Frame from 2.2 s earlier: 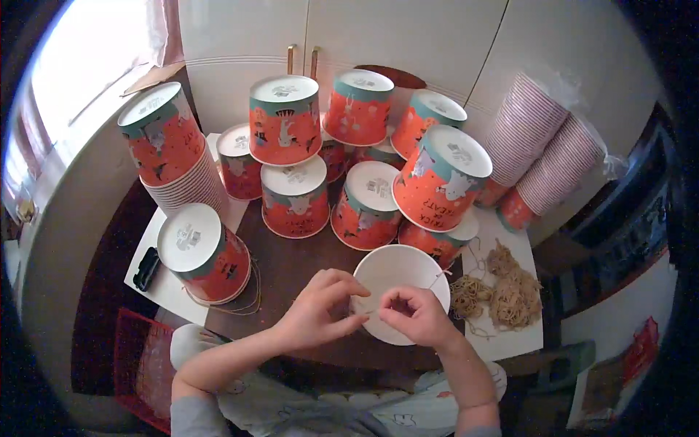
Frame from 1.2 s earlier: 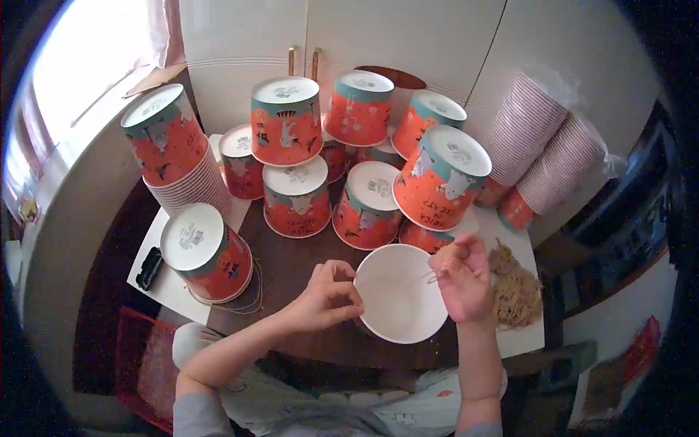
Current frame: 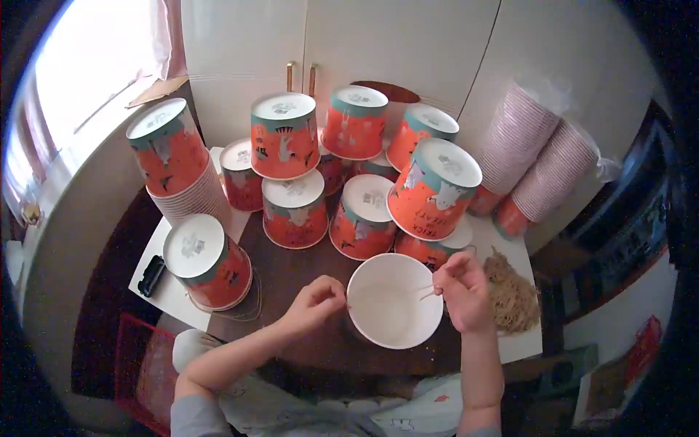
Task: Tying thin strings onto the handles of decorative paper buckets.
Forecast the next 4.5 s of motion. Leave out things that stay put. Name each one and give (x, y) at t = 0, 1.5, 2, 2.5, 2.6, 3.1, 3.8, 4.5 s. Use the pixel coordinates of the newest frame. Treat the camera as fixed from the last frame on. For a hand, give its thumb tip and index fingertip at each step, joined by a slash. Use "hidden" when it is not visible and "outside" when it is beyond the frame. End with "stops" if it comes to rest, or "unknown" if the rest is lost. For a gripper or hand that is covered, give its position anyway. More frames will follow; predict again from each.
orange and teal paper bucket: (394, 300) (204, 245) (202, 256) stops
orange and teal paper bucket: (434, 190) (434, 190) (434, 190) (434, 190) (433, 194) (420, 198) (371, 319) (390, 342)
thin twine string: (426, 291) (238, 314) (239, 318) hidden hidden hidden hidden hidden
left hand: (346, 304)/(345, 299) (175, 272)/(174, 274) (154, 269)/(145, 245) (418, 196)/(430, 162) (428, 193)/(439, 163) (375, 184)/(368, 167) (322, 307)/(332, 309) (336, 342)/(339, 338)
right hand: (442, 277)/(449, 264) (248, 331)/(239, 323) (260, 357)/(248, 345) unknown

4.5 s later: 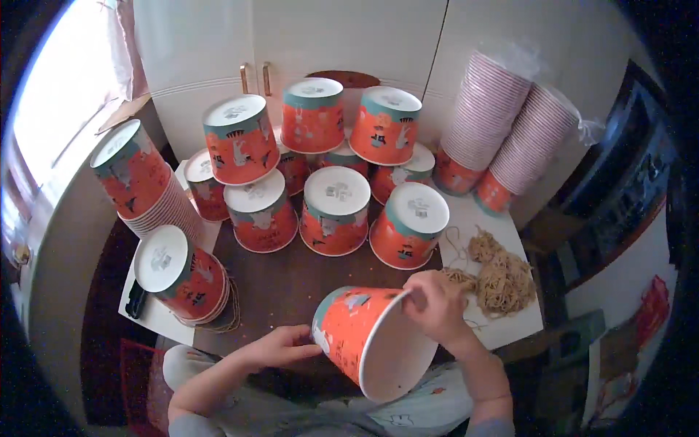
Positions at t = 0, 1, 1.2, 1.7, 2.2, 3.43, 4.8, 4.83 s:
orange and teal paper bucket: (371, 340) (359, 369) (356, 370) (385, 319) (372, 315) stops
thin twine string: hidden hidden hidden hidden hidden (481, 229) (404, 302) (405, 301)
left hand: (316, 345)/(320, 340) (370, 344)/(384, 333) (371, 341)/(378, 332) (330, 289)/(327, 281) (306, 291)/(309, 276) (300, 293)/(299, 275) (328, 337)/(320, 328) (323, 339)/(318, 329)
right hand: (406, 292)/(412, 283) (388, 344)/(399, 332) (387, 340)/(395, 332) (425, 289)/(427, 282) (423, 272)/(426, 269) (479, 205)/(478, 206) (329, 324)/(321, 297) (328, 324)/(321, 300)

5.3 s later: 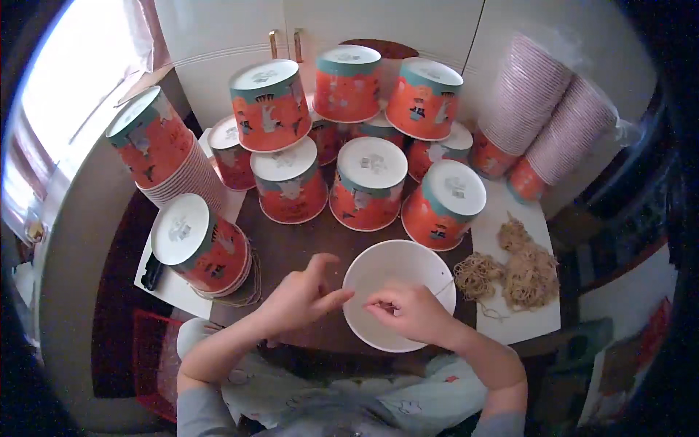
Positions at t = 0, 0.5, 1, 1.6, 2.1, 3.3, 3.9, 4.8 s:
thin twine string: (436, 294) (428, 294) (428, 296) (428, 294) (427, 296) (370, 307) (362, 306) (347, 308)
left hand: (350, 296)/(331, 262) (341, 303)/(338, 288) (340, 305)/(337, 291) (341, 305)/(339, 292) (338, 329)/(339, 318) (354, 313)/(361, 305) (353, 314)/(355, 314) (341, 316)/(339, 294)
right hand: (372, 309)/(371, 304) (359, 317)/(356, 313) (355, 321)/(357, 316) (356, 318)/(356, 313) (354, 321)/(355, 317) (393, 317)/(380, 316) (372, 316)/(372, 309) (352, 320)/(356, 297)

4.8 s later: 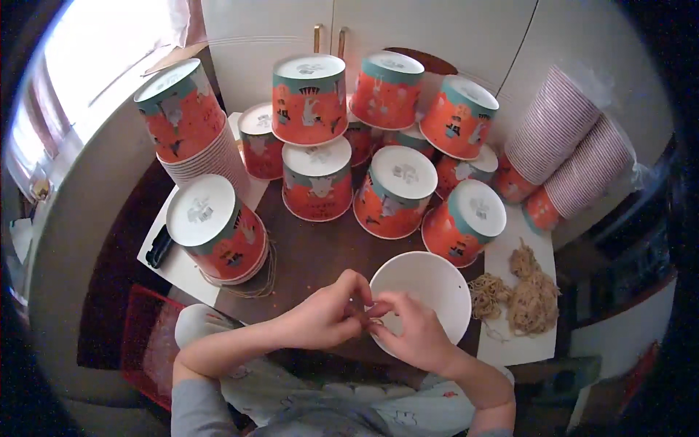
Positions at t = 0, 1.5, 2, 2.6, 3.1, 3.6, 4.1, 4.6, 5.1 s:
left hand: (362, 322)/(364, 299) (356, 329)/(361, 318) (361, 325)/(362, 322) (363, 323)/(365, 324) (364, 332)/(365, 325) (359, 323)/(358, 318) (360, 326)/(361, 322) (359, 318)/(359, 311) (356, 312)/(354, 308)
right hand: (371, 326)/(380, 304) (373, 324)/(383, 303) (373, 325)/(380, 309) (373, 330)/(378, 322) (379, 323)/(382, 316) (379, 324)/(382, 318) (375, 324)/(377, 317) stops

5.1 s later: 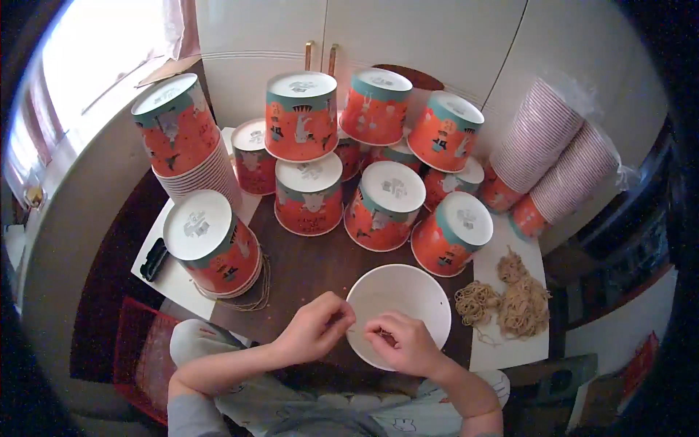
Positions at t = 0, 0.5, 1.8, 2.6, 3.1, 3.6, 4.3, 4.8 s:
orange and teal paper bucket: (398, 316) (398, 316) (398, 317) (399, 317) (396, 319) (427, 323) stops
thin twine string: (360, 328) (361, 326) (366, 325) (482, 340) (485, 332) (465, 334) (423, 317) (387, 324)
left hand: (349, 322)/(348, 317) (351, 333)/(356, 319) (346, 334)/(348, 325) (346, 336)/(345, 327) (408, 282)/(415, 262) (378, 309)/(387, 267) (405, 323)/(411, 317) (378, 327)/(378, 321)
right hand: (367, 336)/(368, 330) (368, 330)/(370, 322) (382, 323)/(392, 306) (561, 325)/(556, 328) (566, 321)/(552, 321) (479, 299)/(471, 301) (438, 318)/(431, 311) (397, 332)/(398, 322)

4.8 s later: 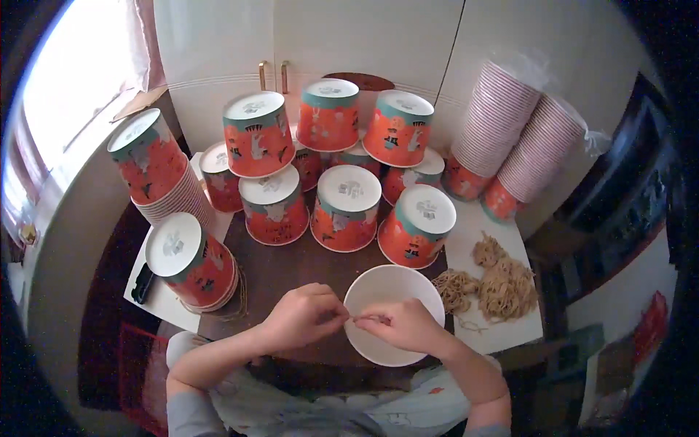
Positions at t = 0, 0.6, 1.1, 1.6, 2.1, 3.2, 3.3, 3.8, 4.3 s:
orange and teal paper bucket: (394, 315) (390, 314) (393, 315) (392, 316) (393, 316) (373, 274) stops
thin twine string: (353, 318) (353, 303) (397, 329) (398, 330) (394, 327) (341, 307) (347, 301) (351, 299) (355, 303)
left hand: (343, 321)/(343, 316) (345, 308)/(341, 302) (344, 294)/(352, 282) (346, 297)/(354, 285) (345, 296)/(352, 286) (307, 275)/(310, 279) (322, 275)/(322, 279) (348, 303)/(351, 298) (344, 300)/(345, 301)
right hand: (363, 325)/(366, 316) (358, 304)/(361, 301) (365, 297)/(367, 293) (364, 293)/(367, 292) (360, 295)/(362, 293) (362, 300)/(361, 290) (364, 296)/(360, 286) (367, 293)/(354, 296) (364, 304)/(366, 298)

